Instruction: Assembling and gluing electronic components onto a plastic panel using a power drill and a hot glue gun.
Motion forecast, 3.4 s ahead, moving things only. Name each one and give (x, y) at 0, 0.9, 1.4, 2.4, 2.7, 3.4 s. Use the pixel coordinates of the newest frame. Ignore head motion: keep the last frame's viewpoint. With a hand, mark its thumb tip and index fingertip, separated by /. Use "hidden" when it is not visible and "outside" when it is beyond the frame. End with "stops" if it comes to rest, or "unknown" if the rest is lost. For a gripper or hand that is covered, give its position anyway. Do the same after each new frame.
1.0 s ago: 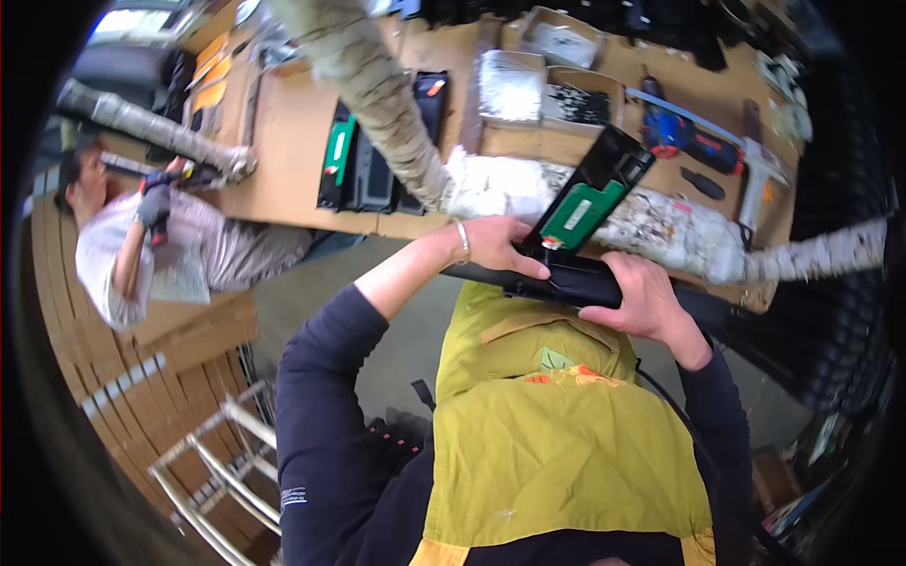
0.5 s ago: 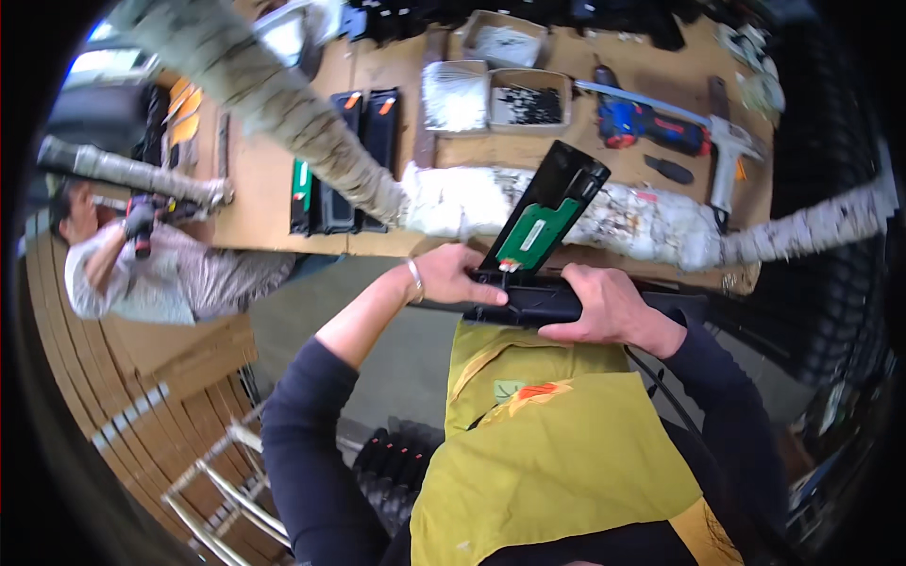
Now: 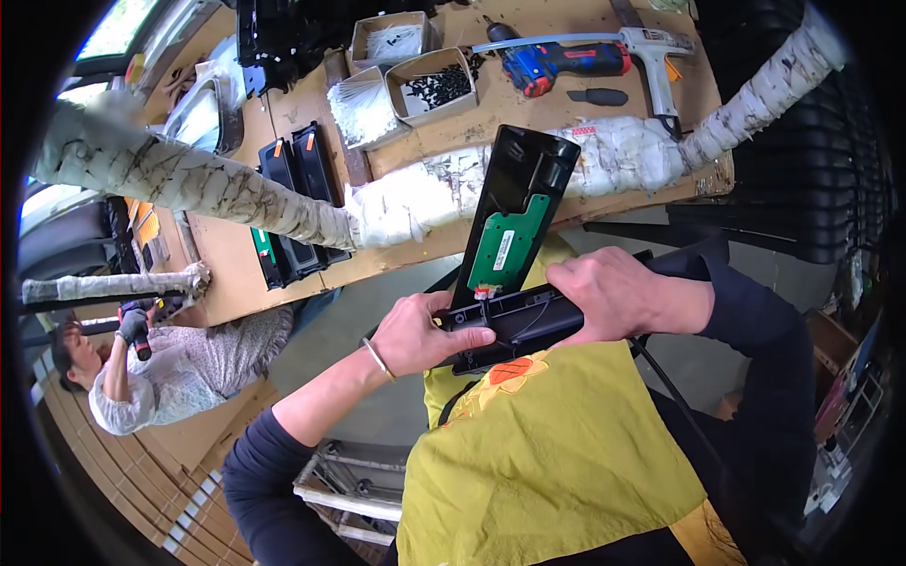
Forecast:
black plastic housing assembly with green circuit board panel: (507, 311) (501, 315) (430, 368) (261, 354) (261, 343) (269, 334)
left hand: (493, 340)/(460, 322) (492, 336)/(463, 300) (408, 393)/(372, 374) (237, 343)/(246, 350) (237, 332)/(244, 336) (203, 344)/(210, 328)
right hand: (556, 350)/(579, 288) (556, 360)/(580, 290) (460, 413)/(472, 349) (269, 379)/(273, 344) (268, 368)/(275, 333) (404, 321)/(410, 286)

